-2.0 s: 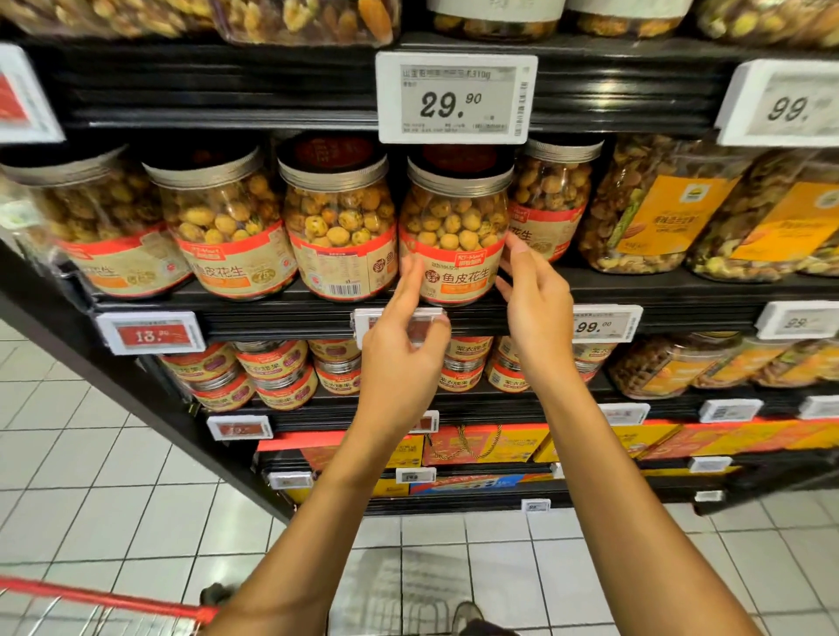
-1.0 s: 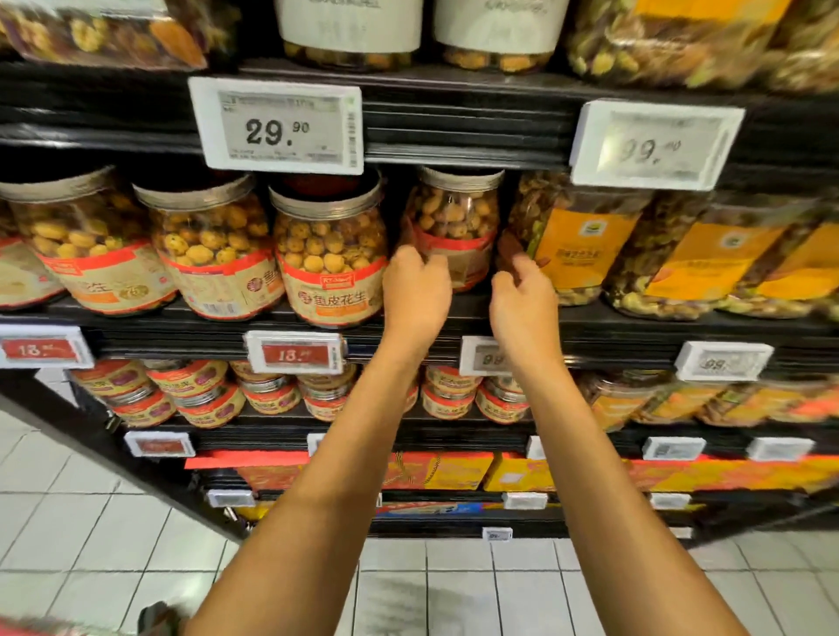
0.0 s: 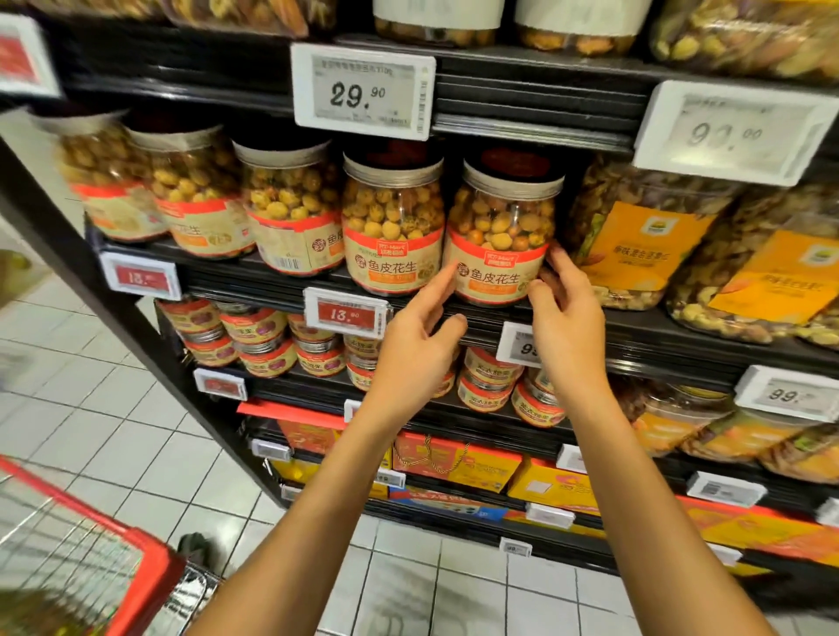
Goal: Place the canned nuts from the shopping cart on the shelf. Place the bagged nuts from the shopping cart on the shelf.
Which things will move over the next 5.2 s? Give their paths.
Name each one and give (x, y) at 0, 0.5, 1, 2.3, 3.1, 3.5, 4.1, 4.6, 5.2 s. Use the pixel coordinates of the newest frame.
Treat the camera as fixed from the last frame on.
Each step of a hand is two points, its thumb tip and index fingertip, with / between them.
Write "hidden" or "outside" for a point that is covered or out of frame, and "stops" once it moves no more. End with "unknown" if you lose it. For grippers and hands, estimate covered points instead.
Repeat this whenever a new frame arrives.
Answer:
peanut jar with red and cream label: (499, 231) (454, 253) (454, 253) (454, 253) (454, 253) hidden hidden hidden hidden
peanut jar with red and cream label: (107, 176) (107, 176) (107, 176) (122, 171) (105, 173) (90, 174) hidden hidden hidden
red-trimmed wire shopping cart: (72, 564) (72, 564) (72, 564) (72, 564) (72, 564) (72, 564) (72, 564) (72, 564) outside
left hand: (456, 319)/(451, 261) (170, 296)/(173, 251) (184, 238)/(181, 204) (125, 231)/(91, 190) (115, 245)/(87, 183) (82, 255)/(96, 228) outside unknown
right hand: (535, 280)/(548, 243) (249, 287)/(238, 252) (208, 241)/(234, 204) (147, 183)/(172, 172) (155, 225)/(168, 185) (149, 224)/(133, 211) outside unknown

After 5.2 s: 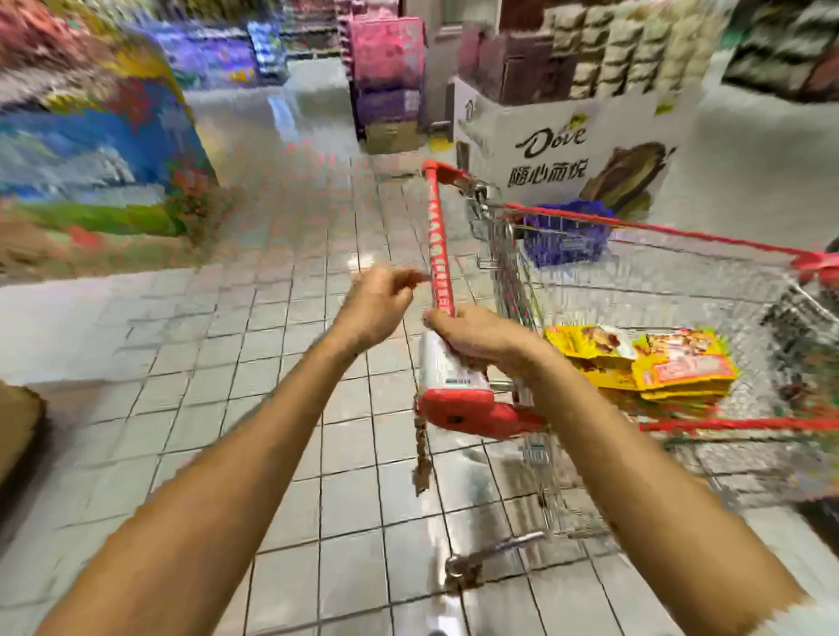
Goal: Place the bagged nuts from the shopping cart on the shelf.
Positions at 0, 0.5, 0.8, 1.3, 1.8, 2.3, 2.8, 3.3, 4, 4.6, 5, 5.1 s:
red-trimmed wire shopping cart: (642, 334) (607, 346) (631, 406) (590, 518) (592, 618) outside outside hidden hidden hidden hidden hidden
left hand: (405, 285)/(428, 270) (437, 306)/(448, 298) (381, 357)/(406, 344) (218, 495)/(257, 464) (121, 614)/(170, 585) outside unknown
right hand: (424, 316)/(443, 339) (441, 364)/(458, 399) (386, 451)/(363, 504) (76, 626)/outside outside outside unknown

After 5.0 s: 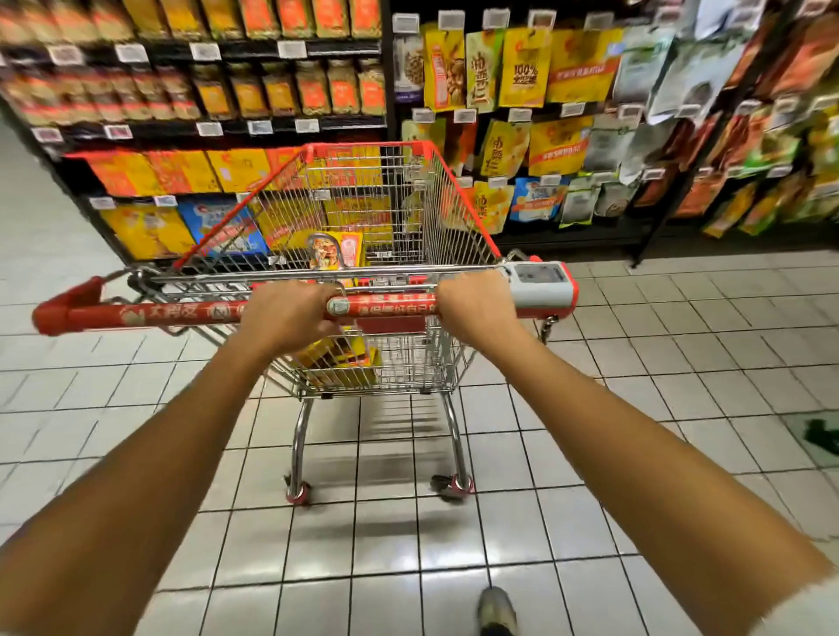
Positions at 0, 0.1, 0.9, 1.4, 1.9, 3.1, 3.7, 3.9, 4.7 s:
red-trimmed wire shopping cart: (367, 256) (368, 257) (341, 301) stops
yellow macadamia bag: hidden hidden hidden (314, 301) (314, 301) (308, 301) (354, 268) (351, 283) (332, 263)
yellow macadamia bag: hidden hidden hidden hidden (313, 348) (313, 348) (313, 348) (313, 348) (299, 295)
left hand: (351, 323)/(328, 302) (355, 325)/(336, 294) (628, 417)/(639, 420) (528, 256)/(537, 253) (472, 186)/(477, 186) (313, 307)/(316, 304) (345, 266)/(346, 266) (342, 290)/(342, 289) (296, 308)/(304, 306)
right hand: (452, 299)/(449, 302) (450, 301)/(445, 298) (760, 424)/(757, 431) (588, 234)/(583, 242) (458, 163)/(455, 172) (310, 276)/(294, 276) (351, 258)/(351, 263) (337, 265)/(345, 276) (312, 241)/(333, 253)

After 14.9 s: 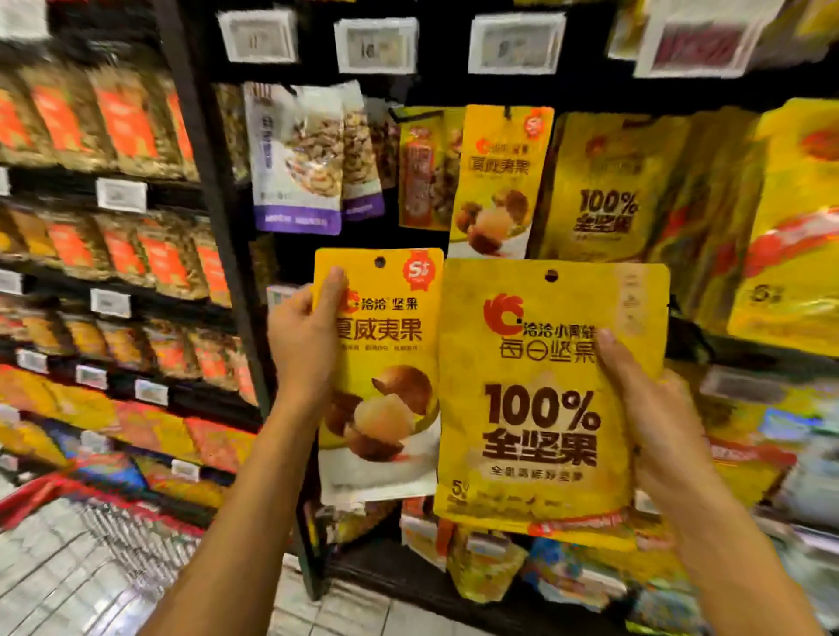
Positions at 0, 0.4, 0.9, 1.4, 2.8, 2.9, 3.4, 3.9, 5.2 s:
yellow macadamia bag: (380, 374) (443, 258) (492, 191) (498, 183) (494, 194) (494, 194) (494, 194) (494, 194) hidden
large yellow 100% nuts bag: (548, 400) (575, 316) (598, 285) (591, 274) (624, 235) (630, 237) (632, 227) (618, 212) hidden
left hand: (334, 268)/(353, 309) (425, 161)/(437, 196) (478, 101)/(475, 139) (486, 98)/(484, 129) (585, 152)/(585, 190) (591, 148)/(591, 182) (578, 151)/(590, 174) (573, 164)/(570, 178) outside
right hand: (595, 343)/(574, 340) (630, 271)/(618, 274) (651, 237)/(644, 247) (640, 228)/(636, 239) (690, 185)/(679, 196) (695, 173)/(682, 188) (683, 161)/(664, 184) (666, 168)/(670, 182) outside

